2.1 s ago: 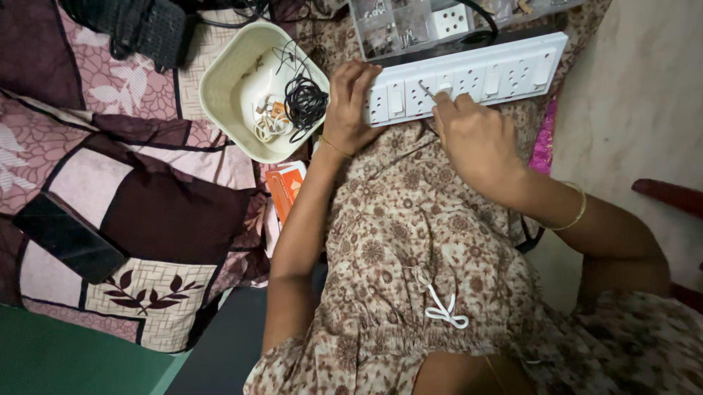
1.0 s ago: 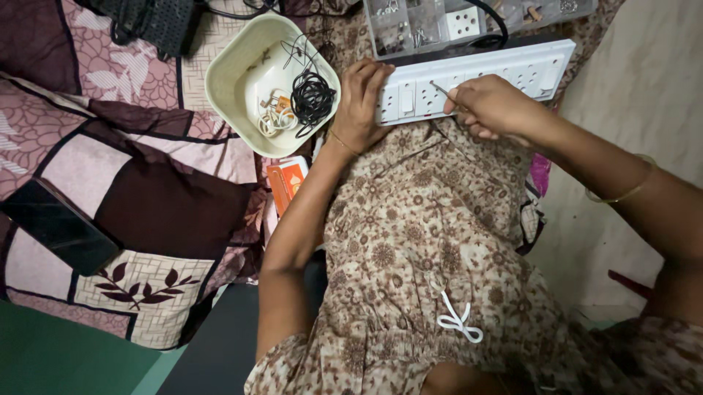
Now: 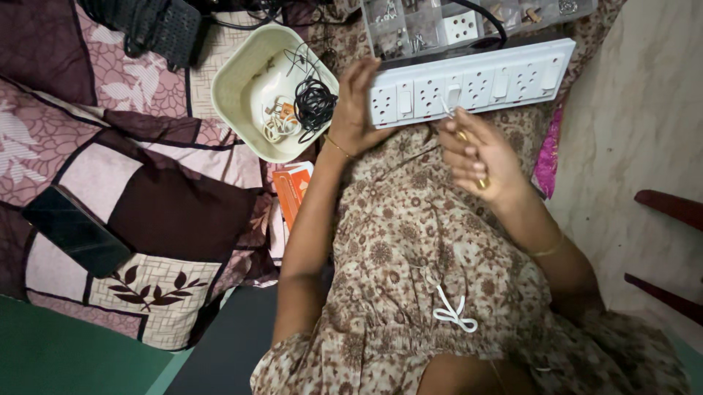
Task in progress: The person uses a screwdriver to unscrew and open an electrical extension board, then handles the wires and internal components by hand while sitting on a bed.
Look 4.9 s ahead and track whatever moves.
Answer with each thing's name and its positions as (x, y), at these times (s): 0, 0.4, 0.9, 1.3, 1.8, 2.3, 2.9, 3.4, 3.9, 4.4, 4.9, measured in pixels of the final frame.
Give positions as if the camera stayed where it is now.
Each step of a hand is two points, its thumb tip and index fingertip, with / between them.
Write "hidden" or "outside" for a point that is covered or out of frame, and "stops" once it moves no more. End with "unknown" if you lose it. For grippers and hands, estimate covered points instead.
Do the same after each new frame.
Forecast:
white extension board: (470, 83) (459, 86) (443, 79) (443, 79) (435, 91) (436, 100) (433, 90) stops
yellow-handled screwdriver: (464, 140) (610, 81) (591, 93) (559, 98) (554, 103) (548, 109) (540, 96) (531, 112) (437, 142) (477, 115) (471, 125)
black smartphone: (77, 232) (77, 232) (77, 232) (49, 189) (128, 49) outside (150, 26) (156, 87) (154, 113) stops
left hand: (398, 123)/(376, 65) (391, 124)/(366, 68) (103, 131)/(30, 147) (90, 177)/(22, 206) (159, 63)/(112, 61) outside (179, 41)/(140, 55) (177, 72)/(137, 77) (351, 139)/(307, 69) (251, 85)/(249, 73) (256, 65)/(256, 56)
right hand: (460, 112)/(460, 135) (597, 80)/(588, 93) (579, 93)/(573, 92) (552, 89)/(558, 91) (546, 90)/(547, 97) (538, 101)/(554, 87) (533, 99)/(544, 87) (526, 124)/(534, 97) (444, 150)/(436, 136) (490, 124)/(487, 104) (476, 124)/(474, 112)

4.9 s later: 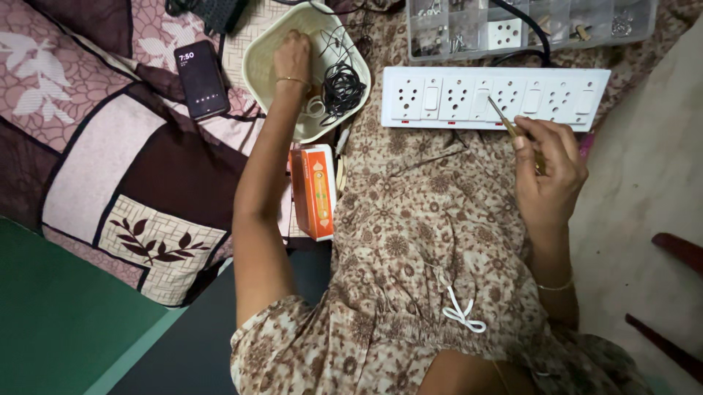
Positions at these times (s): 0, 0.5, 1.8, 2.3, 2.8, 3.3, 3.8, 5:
yellow-handled screwdriver: (516, 135) (517, 134) (500, 153) (492, 147) (478, 138) (477, 150) (472, 135) (466, 136)
left hand: (297, 49)/(299, 41) (427, 113)/(429, 110) (450, 120)/(448, 117) (451, 121)/(448, 116) (450, 122)/(449, 117) (449, 125)/(449, 117) (449, 124)/(450, 117) (449, 138)/(454, 119)
right hand: (521, 134)/(521, 122) (520, 137)/(523, 120) (493, 153)/(520, 139) (489, 153)/(509, 138) (472, 143)/(493, 126) (480, 144)/(460, 133) (489, 138)/(480, 121) (464, 142)/(465, 120)

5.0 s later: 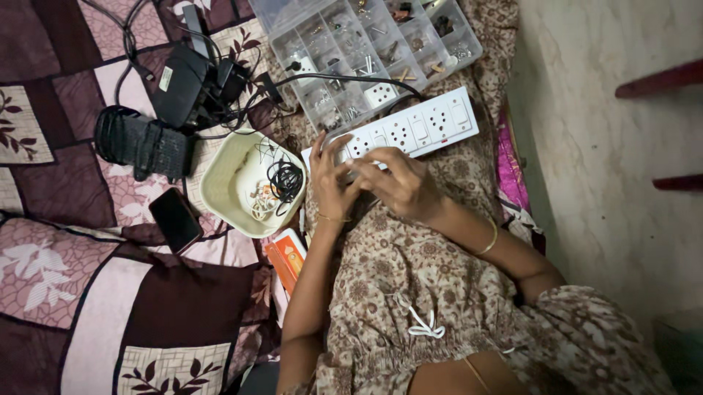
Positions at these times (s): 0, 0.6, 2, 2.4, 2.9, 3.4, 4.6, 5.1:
black smartphone: (175, 219) (169, 217) (268, 20) (255, 21) (331, 9) (406, 24) (448, 16) (448, 16)
left hand: (367, 177)/(361, 162) (163, 214)/(140, 226) (284, 21)/(252, 16) (274, 18)/(235, 18) outside/(323, 0) (421, 1)/(382, 10) (361, 165)/(363, 154) (386, 185)/(387, 180)
right hand: (364, 177)/(350, 163) (360, 183)/(347, 174) (370, 186)/(341, 190) (359, 175)/(361, 172) (363, 181)/(359, 181) (353, 187)/(356, 178) (378, 179)/(375, 135) (398, 117)/(401, 103)

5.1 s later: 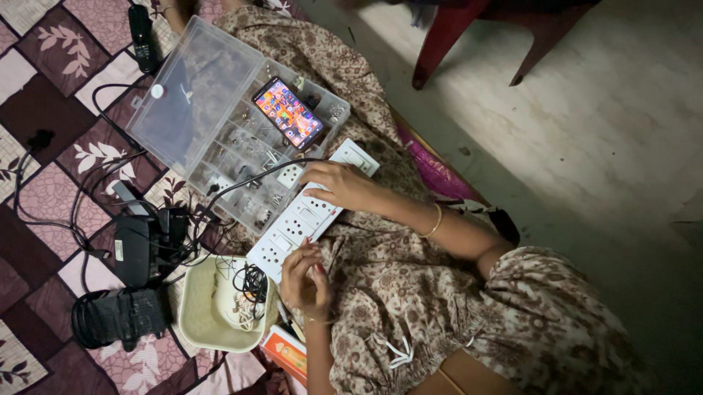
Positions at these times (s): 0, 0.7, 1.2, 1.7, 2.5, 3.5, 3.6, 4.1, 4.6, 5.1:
black smartphone: (288, 113) (286, 113) (287, 114) (289, 109) (285, 103) (292, 110) (293, 111) (293, 111) (286, 115) (256, 146)
left hand: (315, 259)/(315, 254) (284, 252)/(294, 250) (308, 242)/(320, 255) (301, 242)/(314, 244) (312, 242)/(315, 255) (338, 227)/(342, 249) (350, 231)/(350, 254) (302, 229)/(311, 244) (314, 230)/(327, 255) (294, 233)/(327, 224)
right hand: (305, 196)/(303, 184) (300, 146)/(301, 124) (298, 148)/(311, 107) (300, 147)/(310, 95) (292, 134)/(301, 82) (301, 130)/(309, 83) (301, 124)/(311, 83) (322, 117)/(314, 85) (320, 113)/(314, 84) (316, 240)/(291, 234)

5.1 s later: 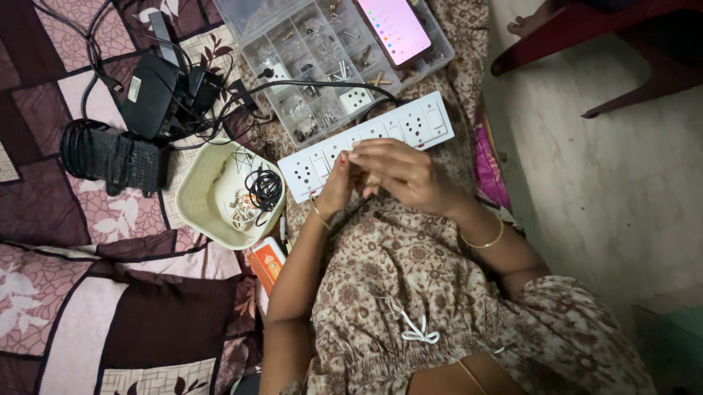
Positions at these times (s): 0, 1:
left hand: (339, 155)/(368, 161) (331, 168)/(331, 150)
right hand: (372, 177)/(354, 160) (373, 179)/(368, 177)

